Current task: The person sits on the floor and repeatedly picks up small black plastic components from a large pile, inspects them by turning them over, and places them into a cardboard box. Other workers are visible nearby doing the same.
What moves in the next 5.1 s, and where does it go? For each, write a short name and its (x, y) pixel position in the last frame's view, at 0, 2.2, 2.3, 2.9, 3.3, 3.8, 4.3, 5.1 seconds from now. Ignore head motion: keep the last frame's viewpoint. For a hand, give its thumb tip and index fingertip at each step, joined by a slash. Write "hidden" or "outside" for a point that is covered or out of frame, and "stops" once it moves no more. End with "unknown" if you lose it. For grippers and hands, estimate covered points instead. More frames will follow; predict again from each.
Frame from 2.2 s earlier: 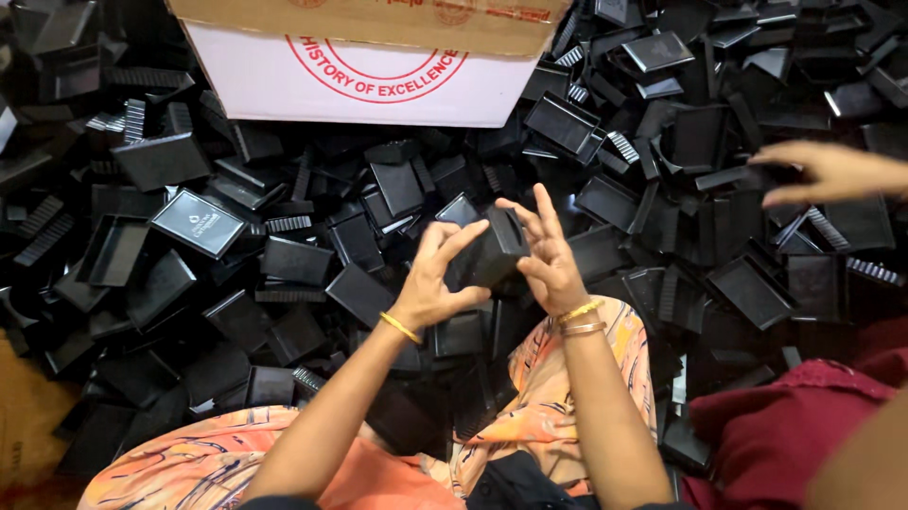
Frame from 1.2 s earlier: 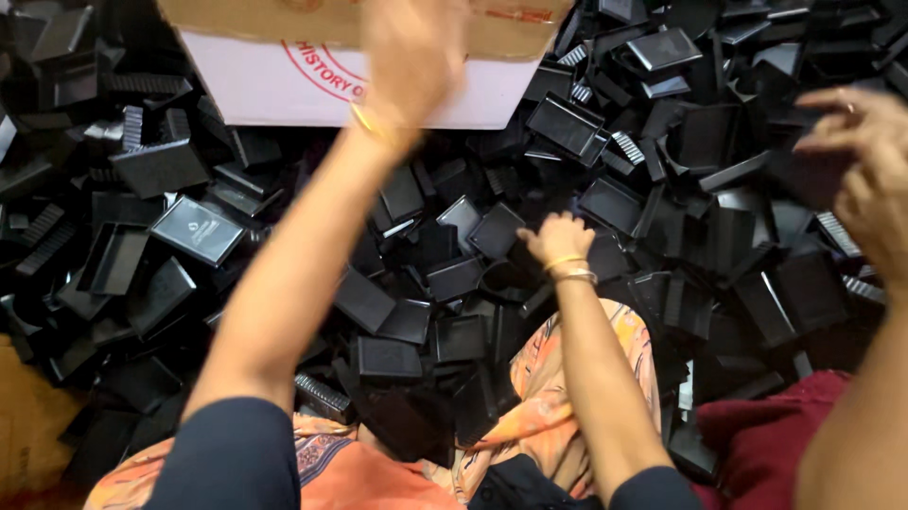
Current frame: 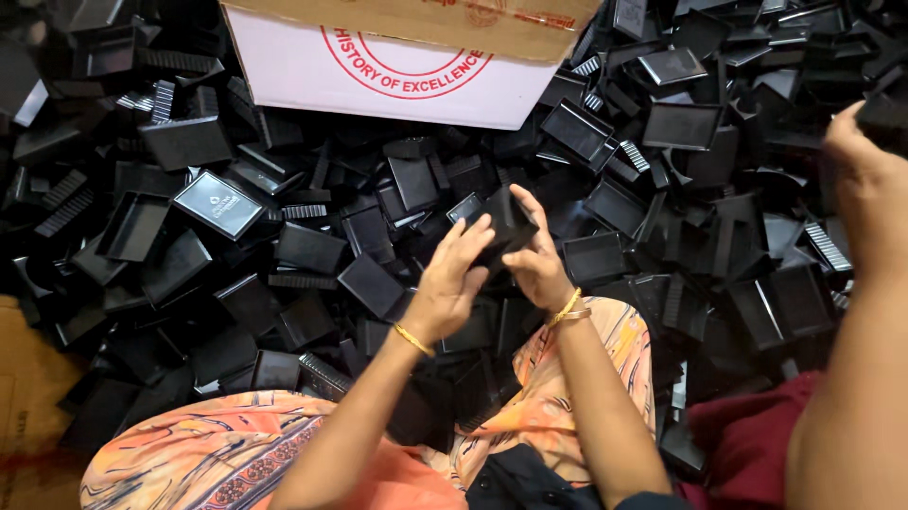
black plastic case half: hidden hidden hidden hidden hidden (418, 277) (452, 300) (466, 307)
black plastic case half: hidden hidden hidden hidden hidden (454, 287) (468, 279) (488, 284)
left hand: (477, 266)/(479, 230) (423, 45)/(419, 36) (436, 43)/(434, 33) (438, 242)/(453, 224) (466, 235)/(505, 205) (416, 295)/(400, 272) (467, 331)/(435, 316) (482, 345)/(471, 307)
right hand: (508, 260)/(513, 186) (474, 273)/(473, 237) (473, 291)/(466, 263) (468, 297)/(455, 252) (430, 307)/(457, 288) (454, 301)/(450, 261) (493, 269)/(456, 258) (541, 261)/(501, 251)

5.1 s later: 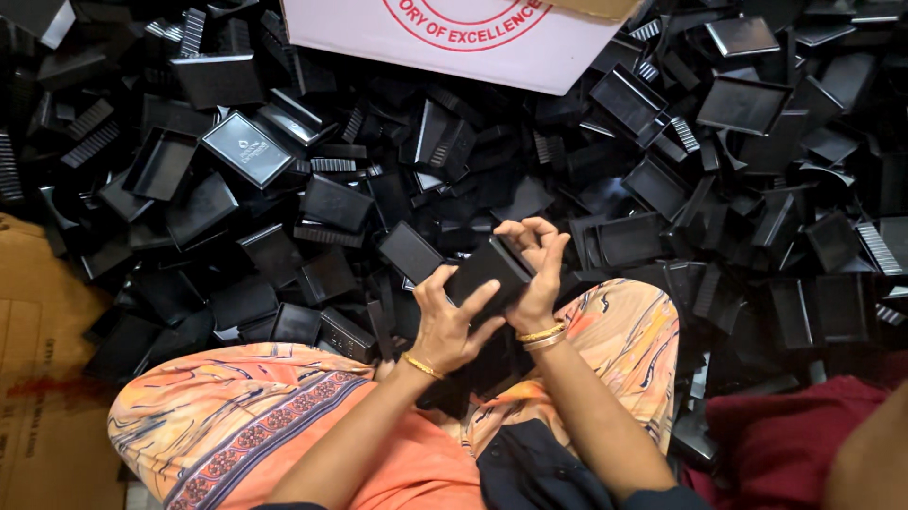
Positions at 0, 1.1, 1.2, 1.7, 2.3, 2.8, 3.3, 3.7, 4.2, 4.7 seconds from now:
black plastic case half: hidden hidden hidden (605, 190) (507, 232) (520, 236) hidden hidden hidden hidden
black plastic case half: hidden hidden hidden (487, 184) (492, 242) (510, 240) hidden hidden hidden hidden
black plastic case: hidden hidden hidden hidden hidden hidden hidden (549, 191) (590, 226) hidden
ribbed black plastic case half: hidden hidden hidden hidden hidden hidden hidden hidden (470, 214) (376, 210)
left hand: (499, 319)/(492, 280) (529, 85)/(544, 64) (519, 151)/(529, 142) (484, 185)/(487, 163) (514, 264)/(490, 219) (489, 273)/(497, 231) unknown
right hand: (569, 239)/(528, 225) (522, 234)/(534, 216) (530, 221)/(542, 207) (608, 196)/(585, 169) (553, 227)/(512, 195) (589, 215)/(536, 204) (496, 200)/(530, 167) (546, 199)/(559, 150) (656, 183)/(613, 187) unknown

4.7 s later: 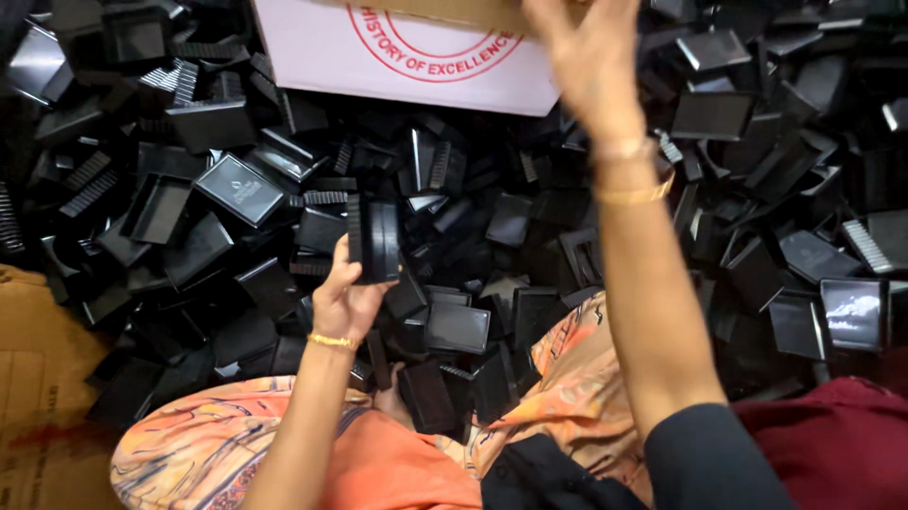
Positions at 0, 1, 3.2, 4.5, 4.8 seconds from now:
ribbed black plastic case half: (373, 238) (468, 259) hidden hidden hidden
left hand: (355, 268)/(362, 232) (454, 308)/(451, 253) unknown

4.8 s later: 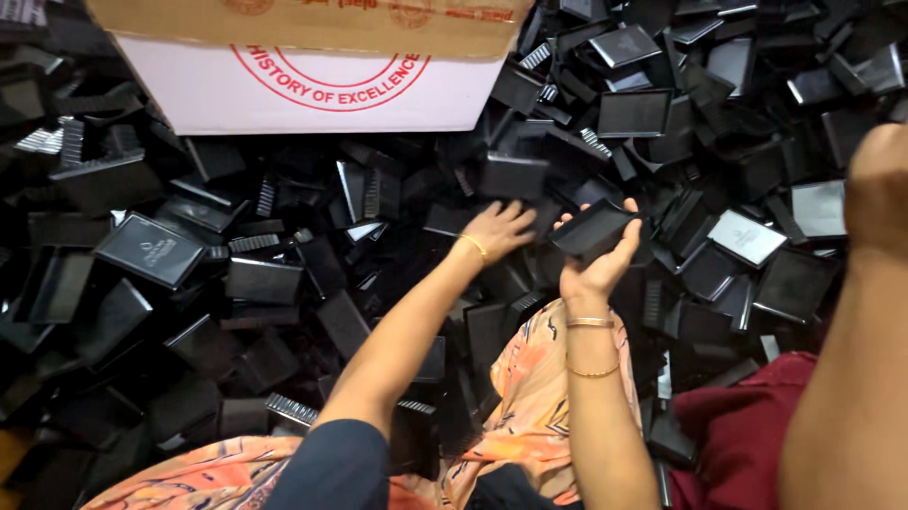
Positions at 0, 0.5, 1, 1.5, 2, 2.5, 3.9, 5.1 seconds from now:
black plastic case half: (593, 231) (497, 215) (499, 226) (431, 29) hidden hidden hidden hidden
black plastic case half: hidden hidden hidden hidden hidden hidden (524, 201) (458, 269)
left hand: (526, 238)/(545, 227) (497, 237)/(473, 205) (500, 284)/(483, 219) (408, 99)/(413, 60) (479, 225)/(496, 183) (450, 126)/(456, 102) (524, 276)/(504, 234) (461, 306)/(447, 249)
right hand: (641, 223)/(629, 199) (520, 227)/(530, 181) (521, 228)/(519, 192) (481, 206)/(506, 173) (508, 203)/(509, 188) (548, 209)/(563, 181) (569, 203)/(512, 184) (489, 228)/(457, 224)

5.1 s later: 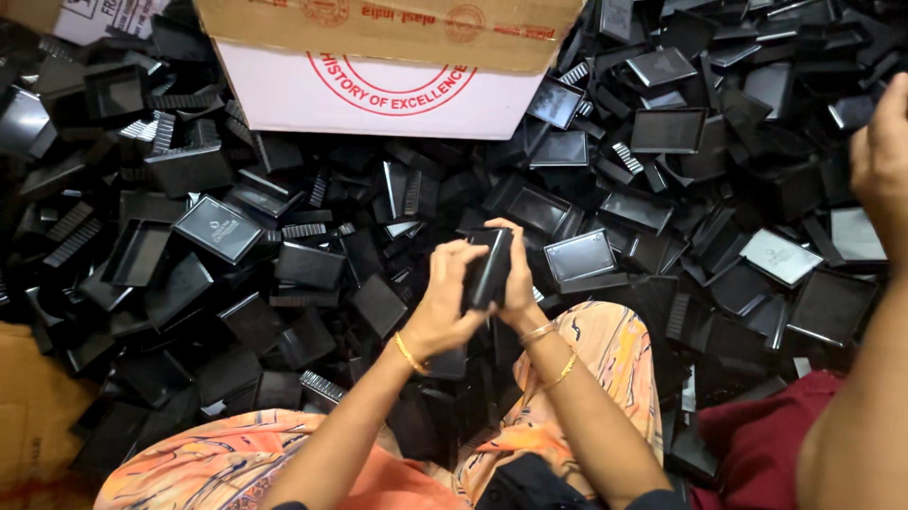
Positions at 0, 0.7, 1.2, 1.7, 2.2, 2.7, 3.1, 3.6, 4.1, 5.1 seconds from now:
black plastic case half: (487, 268) (474, 257) (479, 241) hidden hidden hidden hidden hidden hidden hidden
black plastic case half: hidden hidden hidden hidden (669, 203) (533, 215) (510, 228) (502, 225) hidden hidden
left hand: (488, 303)/(479, 248) (494, 291)/(474, 245) (460, 264)/(457, 233) (486, 112)/(497, 104) (564, 261)/(591, 213) (529, 249)/(527, 209) (508, 262)/(510, 213) (475, 249)/(480, 213) (496, 90)/(514, 58) (488, 215)/(500, 198)
right hand: (519, 232)/(489, 226) (515, 250)/(486, 227) (508, 241)/(498, 212) (527, 232)/(539, 202) (653, 213)/(730, 210) (524, 233)/(537, 186) (526, 257)/(536, 181) (526, 230)/(521, 192) (605, 231)/(624, 208) (584, 219)/(623, 186)

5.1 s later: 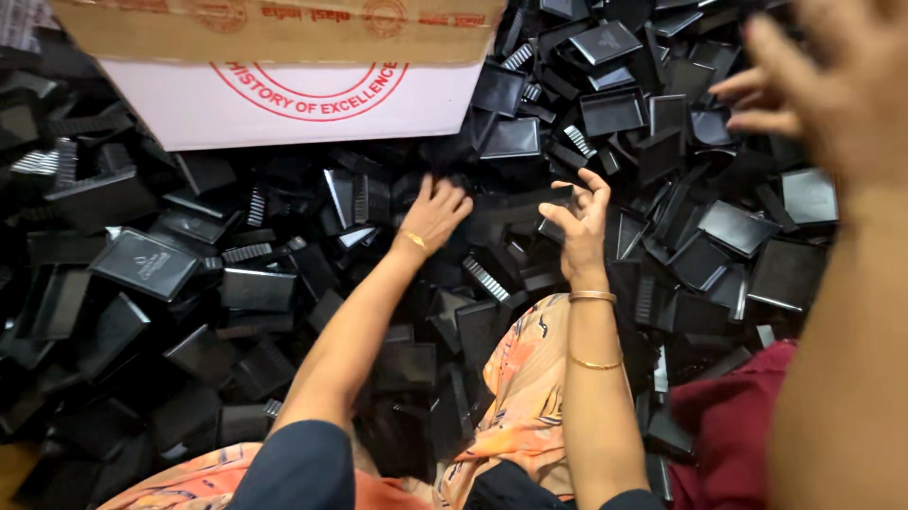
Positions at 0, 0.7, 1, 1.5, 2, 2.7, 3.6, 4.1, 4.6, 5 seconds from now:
black plastic case half: (558, 215) (445, 242) (442, 240) (446, 228) hidden hidden hidden hidden hidden hidden
black plastic case half: hidden hidden hidden hidden hidden (397, 230) (433, 256) (430, 257) hidden hidden
black plastic case half: hidden hidden hidden hidden hidden (465, 226) (445, 261) (438, 253) hidden hidden
left hand: (450, 215)/(460, 196) (449, 254)/(442, 214) (448, 275)/(436, 225) (434, 266)/(425, 223) (394, 48)/(412, 0) (391, 247)/(386, 215) (436, 294)/(413, 240) (423, 284)/(410, 238) (375, 45)/outside (460, 229)/(431, 168)
right hand: (544, 210)/(580, 171) (462, 254)/(469, 184) (468, 252)/(473, 180) (476, 231)/(469, 192) (497, 161)/(511, 119) (458, 223)/(452, 192) (452, 268)/(447, 215) (451, 253)/(442, 215) (511, 221)/(521, 183) (507, 225)/(537, 172)

